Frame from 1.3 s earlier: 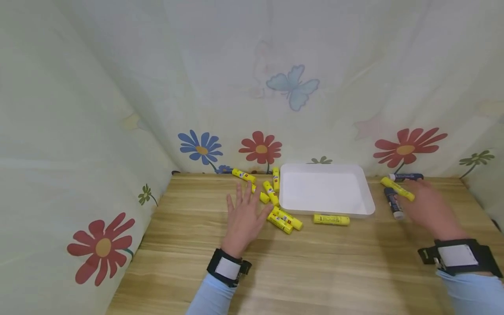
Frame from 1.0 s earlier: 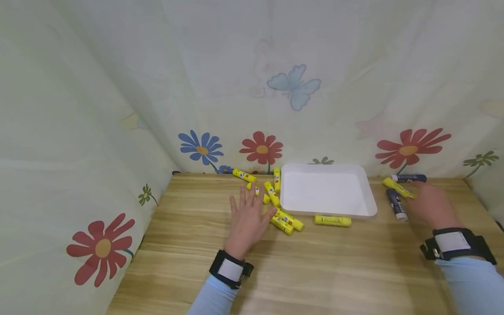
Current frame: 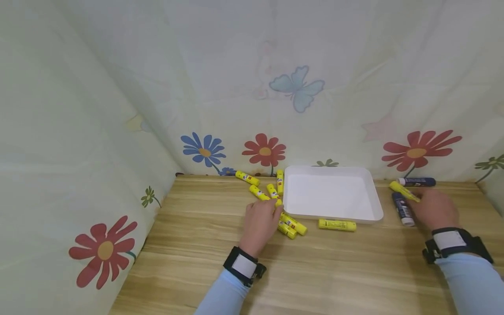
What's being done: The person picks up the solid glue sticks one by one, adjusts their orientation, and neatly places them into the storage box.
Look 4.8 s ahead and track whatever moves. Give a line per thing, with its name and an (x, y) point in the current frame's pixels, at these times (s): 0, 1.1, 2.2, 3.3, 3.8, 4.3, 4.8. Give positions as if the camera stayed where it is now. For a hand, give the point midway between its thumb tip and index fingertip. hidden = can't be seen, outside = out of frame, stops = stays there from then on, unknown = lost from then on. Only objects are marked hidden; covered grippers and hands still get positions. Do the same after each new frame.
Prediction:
yellow glue stick: (405, 192) (369, 180) (353, 203) hidden (366, 208) (370, 210) (370, 210)
right hand: (413, 197) (374, 184) (359, 210) (365, 199) (359, 201) (332, 228) (337, 229)

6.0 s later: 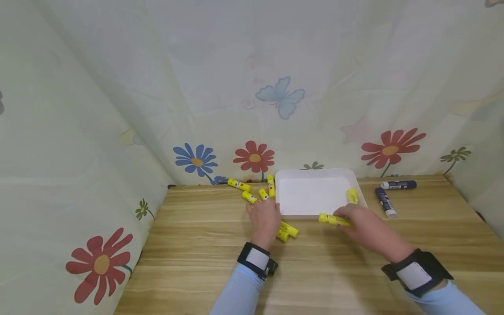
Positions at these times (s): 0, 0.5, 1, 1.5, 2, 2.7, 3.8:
yellow glue stick: (336, 220) (331, 221) (330, 223) (312, 199) (320, 195) (334, 201) (339, 204)
left hand: (280, 204) (327, 221) (327, 222) (317, 200) (323, 198) (336, 202) (344, 208)
right hand: (336, 220) (325, 221) (322, 222) (360, 194) (362, 207) (359, 207) (360, 211)

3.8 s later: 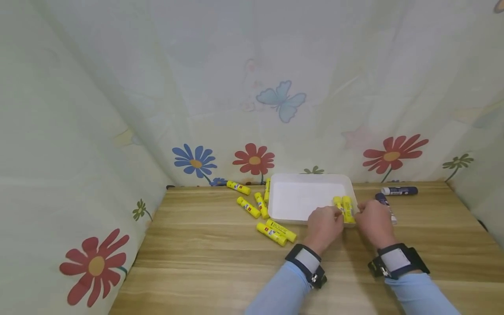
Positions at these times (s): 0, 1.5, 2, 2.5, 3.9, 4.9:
yellow glue stick: (272, 234) (272, 236) (268, 236) (262, 246) (284, 203) (320, 206)
left hand: (344, 212) (283, 235) (275, 239) (262, 243) (287, 199) (321, 199)

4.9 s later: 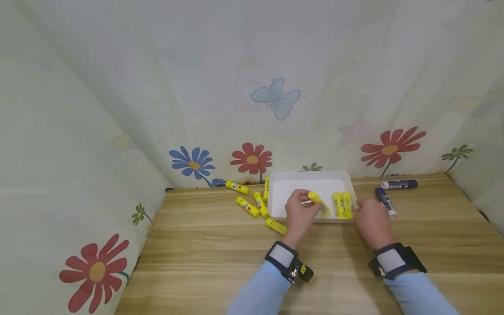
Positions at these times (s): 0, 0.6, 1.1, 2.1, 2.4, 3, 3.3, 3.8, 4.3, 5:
yellow glue stick: (319, 203) (328, 203) stops
left hand: (319, 196) (329, 195) (331, 201) (334, 207) (326, 202) (291, 203) (285, 225) (287, 232) (285, 233) (281, 237)

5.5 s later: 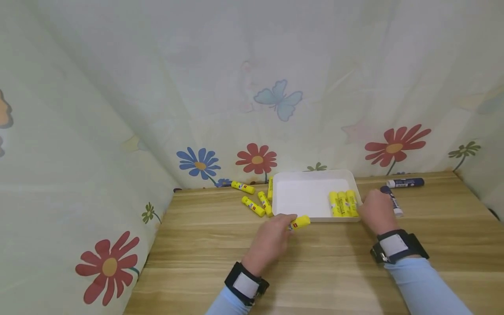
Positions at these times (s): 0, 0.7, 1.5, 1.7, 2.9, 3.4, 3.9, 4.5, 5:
yellow glue stick: (295, 225) (293, 202) (308, 191) (312, 193) (323, 204) (324, 203) (325, 207) stops
left hand: (298, 223) (301, 199) (313, 189) (317, 190) (326, 201) (327, 203) (329, 206) (323, 205) (282, 199)

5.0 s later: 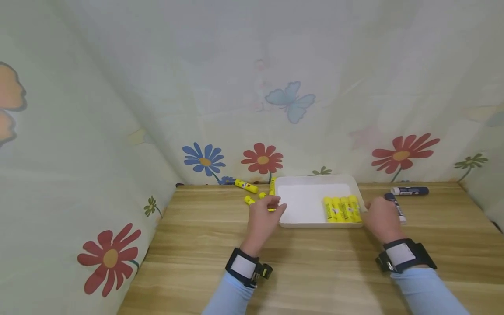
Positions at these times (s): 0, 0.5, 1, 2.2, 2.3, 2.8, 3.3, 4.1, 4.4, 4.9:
dark blue glue stick: (395, 208) (395, 208) (394, 208) (393, 213) (395, 222) (393, 226) (373, 201) (328, 192) (324, 197) (323, 205)
left hand: (288, 200) (276, 205) (280, 208) stops
right hand: (365, 212) (383, 195) (399, 201) (395, 218) (395, 220) (391, 227) (370, 201) (327, 190) (324, 197) (322, 207)

